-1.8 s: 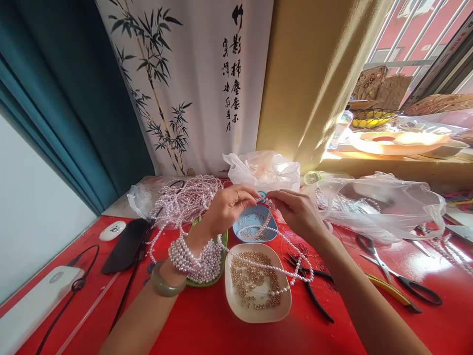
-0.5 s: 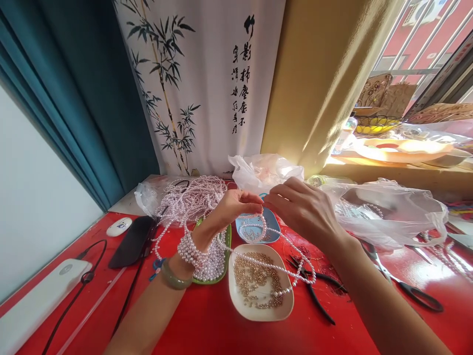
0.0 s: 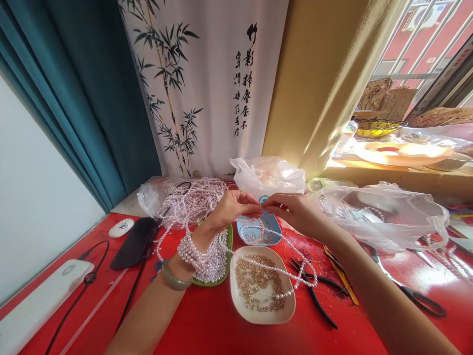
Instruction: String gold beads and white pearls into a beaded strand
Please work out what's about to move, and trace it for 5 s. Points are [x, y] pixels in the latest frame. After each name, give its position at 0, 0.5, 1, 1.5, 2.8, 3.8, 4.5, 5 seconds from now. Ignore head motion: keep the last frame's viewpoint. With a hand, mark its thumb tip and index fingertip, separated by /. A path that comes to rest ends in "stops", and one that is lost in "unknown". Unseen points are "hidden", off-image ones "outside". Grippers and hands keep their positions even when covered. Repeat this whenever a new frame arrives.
white pearl strand: [263, 227] [263, 228] [261, 227] [260, 228] [256, 227] [260, 224] [265, 227] [276, 228]
left hand: [265, 211]/[261, 208] [261, 211]/[254, 208] [261, 208]/[253, 206] [260, 208]/[254, 208] [263, 206]/[254, 201] [251, 192]/[249, 197] [255, 193]/[254, 198] [265, 203]/[265, 207]
right hand: [269, 207]/[262, 211] [272, 212]/[265, 219] [265, 208]/[258, 209] [263, 210]/[262, 214] [274, 211]/[265, 206] [268, 218]/[259, 219] [274, 218]/[269, 224] [282, 213]/[277, 217]

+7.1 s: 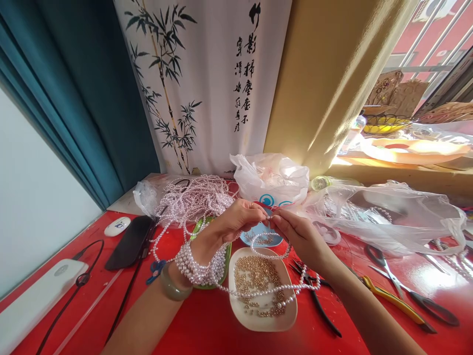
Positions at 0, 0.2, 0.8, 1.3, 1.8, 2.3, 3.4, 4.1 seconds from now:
white pearl strand: [281, 247] [284, 242] [287, 231] [289, 236] [286, 235] [281, 235] [282, 237] [289, 239]
left hand: [265, 217]/[265, 223] [268, 217]/[270, 217] [272, 214]/[271, 209] [275, 218]/[275, 219] [276, 214]/[274, 215] [276, 218]/[276, 224] [278, 226]/[276, 222] [288, 230]/[279, 213]
right hand: [273, 217]/[272, 231] [277, 213]/[277, 226] [282, 213]/[280, 221] [274, 222]/[272, 229] [283, 211]/[279, 211] [285, 211]/[285, 217] [285, 217]/[280, 222] [289, 217]/[279, 214]

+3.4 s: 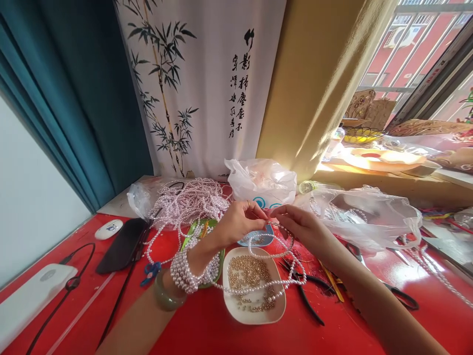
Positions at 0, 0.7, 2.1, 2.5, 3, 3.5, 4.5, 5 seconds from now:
white pearl strand: [272, 235] [278, 236] [274, 235] [274, 232] [273, 232] [280, 241] [264, 229] [264, 234]
left hand: [269, 224]/[266, 221] [277, 227]/[270, 213] [271, 226]/[266, 230] [274, 228]/[274, 230] [274, 224]/[272, 235] [259, 214]/[257, 227] [254, 208]/[252, 220] [254, 205]/[253, 218]
right hand: [274, 216]/[270, 221] [278, 216]/[269, 214] [277, 240]/[266, 212] [279, 233]/[272, 225] [280, 228]/[275, 232] [326, 243]/[326, 246] [293, 234]/[287, 229] [305, 288]/[304, 269]

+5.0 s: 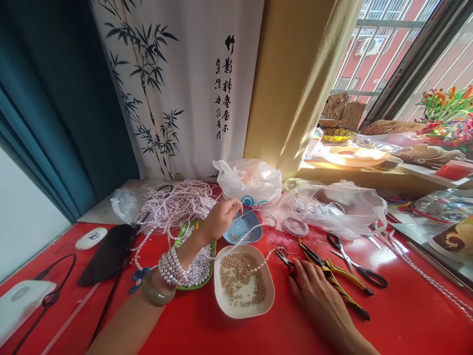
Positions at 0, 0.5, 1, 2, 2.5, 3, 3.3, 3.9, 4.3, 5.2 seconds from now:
black-handled pliers: [291, 268] [299, 231] [271, 236] [277, 228] [271, 249] [281, 240] [277, 240] [271, 238] [273, 230] [270, 214]
left hand: [241, 203]/[241, 215] [243, 203]/[244, 215] [250, 210]/[253, 218] [254, 215]/[247, 231] [249, 213]/[252, 209] [245, 217]/[253, 211] [252, 216]/[252, 225] [246, 205]/[247, 217] [247, 211]/[250, 208] [246, 211]/[242, 223]
right hand: [291, 278]/[290, 261] [302, 246]/[280, 239] [270, 249]/[263, 249] [282, 231]/[272, 221] [274, 265]/[258, 255] [273, 251]/[267, 256] [270, 250]/[265, 253] [267, 246]/[263, 248] [261, 241]/[256, 244] [272, 218]/[266, 211]

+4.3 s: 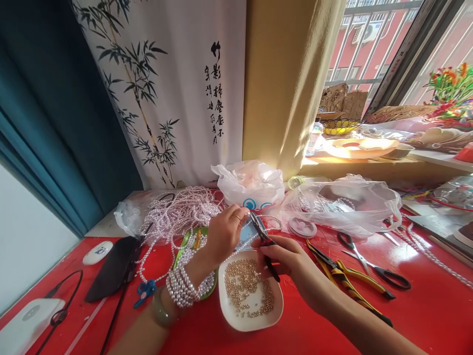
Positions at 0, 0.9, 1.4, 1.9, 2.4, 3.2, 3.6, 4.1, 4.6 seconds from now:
white pearl strand: [248, 240] [249, 241] [254, 241] [254, 244] [254, 244] [249, 242] [240, 250] [240, 252] [250, 247]
black-handled pliers: [264, 240] [270, 219] [311, 312] [313, 317] stops
yellow and black pliers: [336, 268] [336, 268] [336, 268] [341, 274] [353, 260] [278, 239] [256, 224] [259, 225] [270, 237]
left hand: [246, 215]/[250, 212] [245, 216]/[241, 229] [245, 211]/[247, 222] [246, 214]/[249, 223] [247, 213]/[250, 222] [259, 222]/[261, 232] [253, 217]/[259, 223] [251, 212]/[256, 216] [244, 208]/[249, 215]
right hand: [262, 247]/[257, 251] [274, 221]/[267, 214] [313, 323]/[309, 305] [339, 285]/[346, 278] [351, 263]/[350, 278] [276, 257]/[270, 247] [256, 245]/[257, 239] [261, 242]/[256, 244] [273, 267]/[261, 238]

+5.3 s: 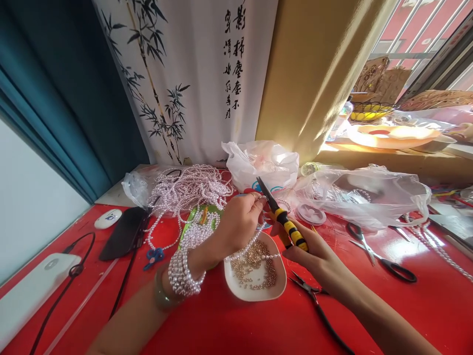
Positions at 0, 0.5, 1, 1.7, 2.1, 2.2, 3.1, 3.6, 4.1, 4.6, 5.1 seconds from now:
white pearl strand: [257, 234] [257, 234] [254, 237] [268, 222] [279, 223] [271, 219] [266, 216] [266, 215] [276, 209] [272, 202] [272, 203]
black-handled pliers: [313, 294] [313, 294] [313, 294] [313, 294] [313, 294] [313, 294] [313, 294] [320, 300] [297, 246] [283, 232] [285, 231]
yellow and black pliers: [281, 217] [285, 218] [286, 220] [348, 228] [345, 230] stops
left hand: [265, 198]/[263, 217] [270, 200]/[271, 212] [272, 201]/[274, 216] [277, 203]/[285, 206] [267, 199]/[270, 192] [257, 186]/[261, 185] [254, 207]/[252, 199] [256, 206]/[254, 201] [266, 209]/[270, 204] [263, 206]/[268, 197] [264, 210]/[268, 201]
right hand: [283, 245]/[274, 234] [287, 247]/[286, 245] [288, 249]/[290, 247] [346, 237]/[345, 239] [346, 238]/[350, 240] [350, 242]/[348, 241] [325, 243]/[325, 248] [322, 317]/[325, 290] [310, 257]/[289, 245] [290, 232]/[274, 238] [292, 232]/[276, 239]

